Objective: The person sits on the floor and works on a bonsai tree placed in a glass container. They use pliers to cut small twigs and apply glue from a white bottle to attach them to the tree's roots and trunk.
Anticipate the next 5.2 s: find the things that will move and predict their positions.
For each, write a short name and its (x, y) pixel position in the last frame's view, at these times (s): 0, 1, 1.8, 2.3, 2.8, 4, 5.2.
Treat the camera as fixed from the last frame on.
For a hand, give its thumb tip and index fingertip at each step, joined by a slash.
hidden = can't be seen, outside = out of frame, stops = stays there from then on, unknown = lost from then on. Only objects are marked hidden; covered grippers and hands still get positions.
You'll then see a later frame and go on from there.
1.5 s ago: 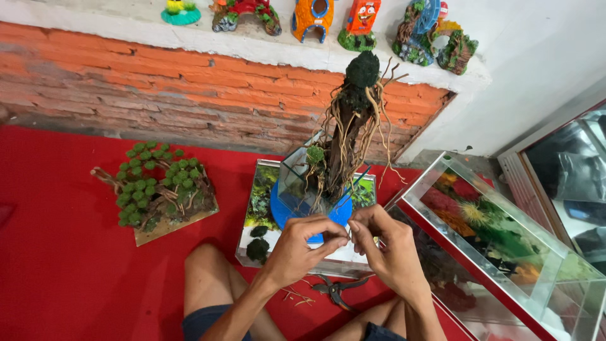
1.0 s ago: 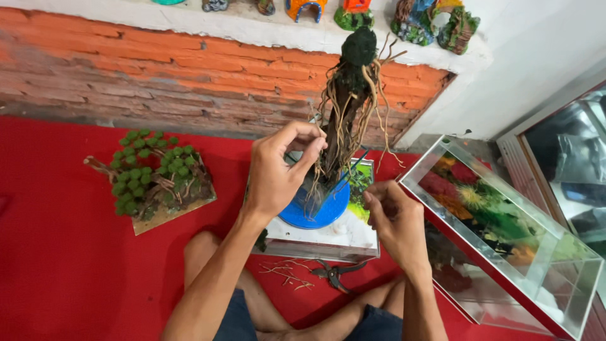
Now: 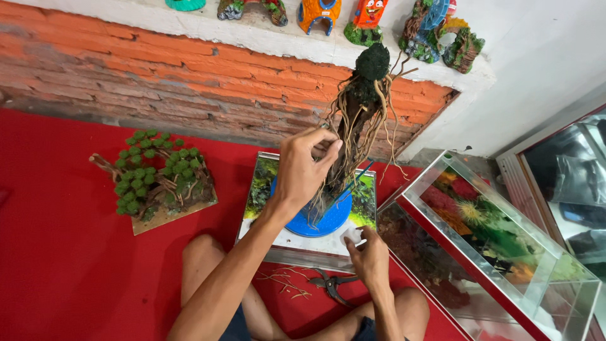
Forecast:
white glue bottle: (353, 236) (364, 227) (348, 179) (347, 161) (346, 155) stops
left hand: (342, 144)/(342, 146) (339, 158)/(338, 154) stops
right hand: (344, 241)/(356, 243) (357, 231)/(368, 229) (343, 184)/(350, 180) (341, 162)/(350, 168) (339, 153)/(351, 163) (341, 155)/(349, 167) (340, 155)/(348, 167)

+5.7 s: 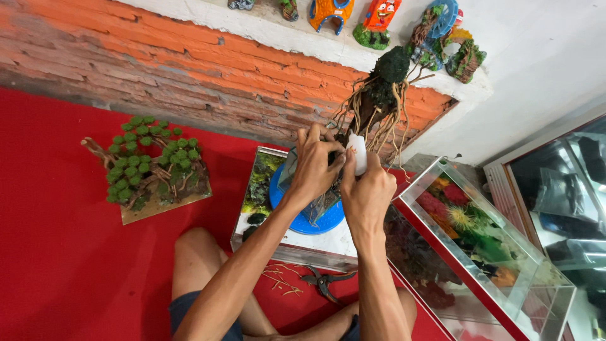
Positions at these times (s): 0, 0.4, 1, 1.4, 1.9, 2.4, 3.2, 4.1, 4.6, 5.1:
white glue bottle: (357, 153) (358, 168) (354, 216) (350, 241) (333, 241) (340, 241) stops
thin tan twig: hidden hidden (344, 160) (286, 267) (284, 307) (275, 311) (275, 313) (324, 316) stops
left hand: (344, 155)/(341, 156) (343, 161)/(341, 157) (342, 167)/(340, 170) (282, 236)/(282, 239) (284, 289)/(284, 289) (269, 293)/(269, 288) (272, 293)/(271, 287) outside outside outside
right hand: (352, 153)/(359, 166) (353, 169)/(351, 176) (347, 223)/(356, 214) (346, 246)/(355, 241) (331, 243)/(338, 237) (331, 272)/(330, 270) (290, 292)/(289, 288) outside outside outside

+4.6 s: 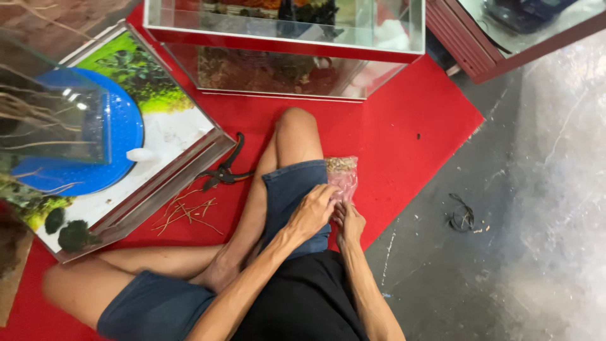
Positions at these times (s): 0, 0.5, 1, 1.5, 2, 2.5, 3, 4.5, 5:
clear plastic bag of cigarette butts: (342, 177) (326, 167) (314, 146) (208, 201) (185, 217) (185, 225) (186, 225) hidden hidden
small cigarette filter: hidden hidden hidden hidden hidden hidden hidden (199, 197) (177, 218)
left hand: (335, 200)/(341, 190) (321, 197)/(326, 188) (293, 179)/(291, 166) (184, 213)/(176, 211) (152, 232)/(150, 231) (165, 231)/(156, 237) (186, 231)/(167, 224) (144, 201)/(147, 206) (177, 216)/(172, 209)
right hand: (343, 198)/(341, 201) (325, 180)/(327, 187) (321, 166)/(327, 163) (217, 216)/(219, 214) (209, 229)/(192, 228) (192, 239)/(199, 241) (171, 251)/(175, 247) (203, 200)/(198, 189) (174, 217)/(173, 213)

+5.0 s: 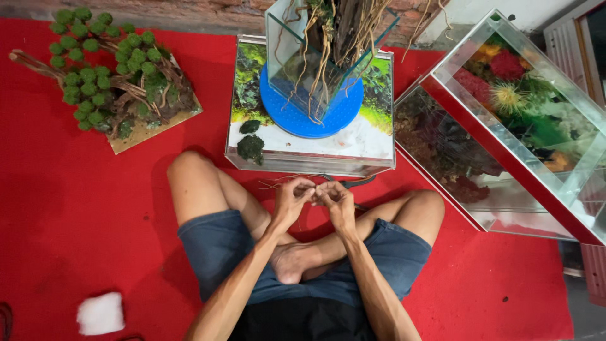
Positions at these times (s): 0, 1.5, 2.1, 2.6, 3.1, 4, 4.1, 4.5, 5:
left hand: (315, 191)/(316, 184) (312, 198)/(312, 194) (305, 209)/(305, 206) (307, 194)/(310, 193) (306, 191)/(306, 188) (313, 195)/(312, 194) stops

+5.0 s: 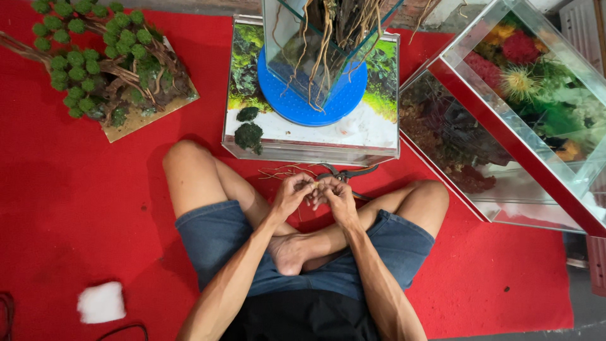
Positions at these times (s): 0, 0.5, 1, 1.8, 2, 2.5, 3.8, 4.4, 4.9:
small cigarette filter: (317, 185) (320, 188) (322, 186) (323, 183) (320, 187) (315, 192) (314, 186) (318, 172) (327, 141)
left hand: (316, 185)/(317, 186) (306, 178)/(307, 178) (300, 142)/(299, 141) (319, 184)/(319, 176) (318, 188)/(318, 183) (313, 192)/(313, 189) (312, 187)/(314, 191) (300, 162)/(305, 162) (314, 143)/(318, 137)
right hand: (319, 186)/(315, 186) (324, 183)/(321, 181) (325, 184)/(324, 183) (324, 184)/(326, 179) (320, 189)/(323, 182) (315, 194)/(316, 185) (316, 193)/(315, 191) (321, 167)/(321, 169) (331, 141)/(325, 139)

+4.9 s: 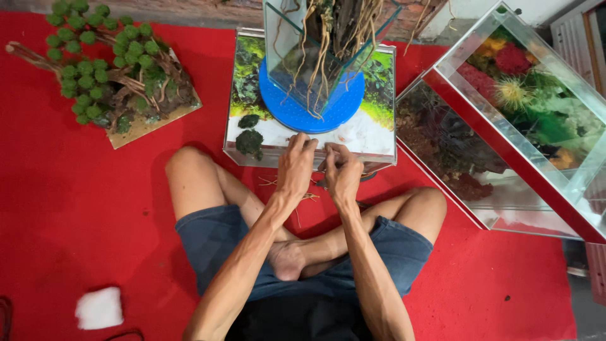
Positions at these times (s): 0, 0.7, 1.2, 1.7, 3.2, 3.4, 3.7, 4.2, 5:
left hand: (313, 150)/(317, 144) (302, 149)/(305, 141) (301, 151)/(308, 151) (315, 180)/(316, 179) (301, 156)/(303, 156) (299, 147)/(300, 146) (296, 153)/(299, 146) (303, 169)/(303, 169) (296, 193)/(296, 192)
right hand: (329, 148)/(324, 146) (334, 158)/(325, 158) (323, 169)/(319, 162) (321, 184)/(316, 181) (320, 164)/(317, 167) (308, 152)/(307, 151) (312, 146)/(306, 144) (332, 160)/(324, 173) (310, 197)/(307, 195)

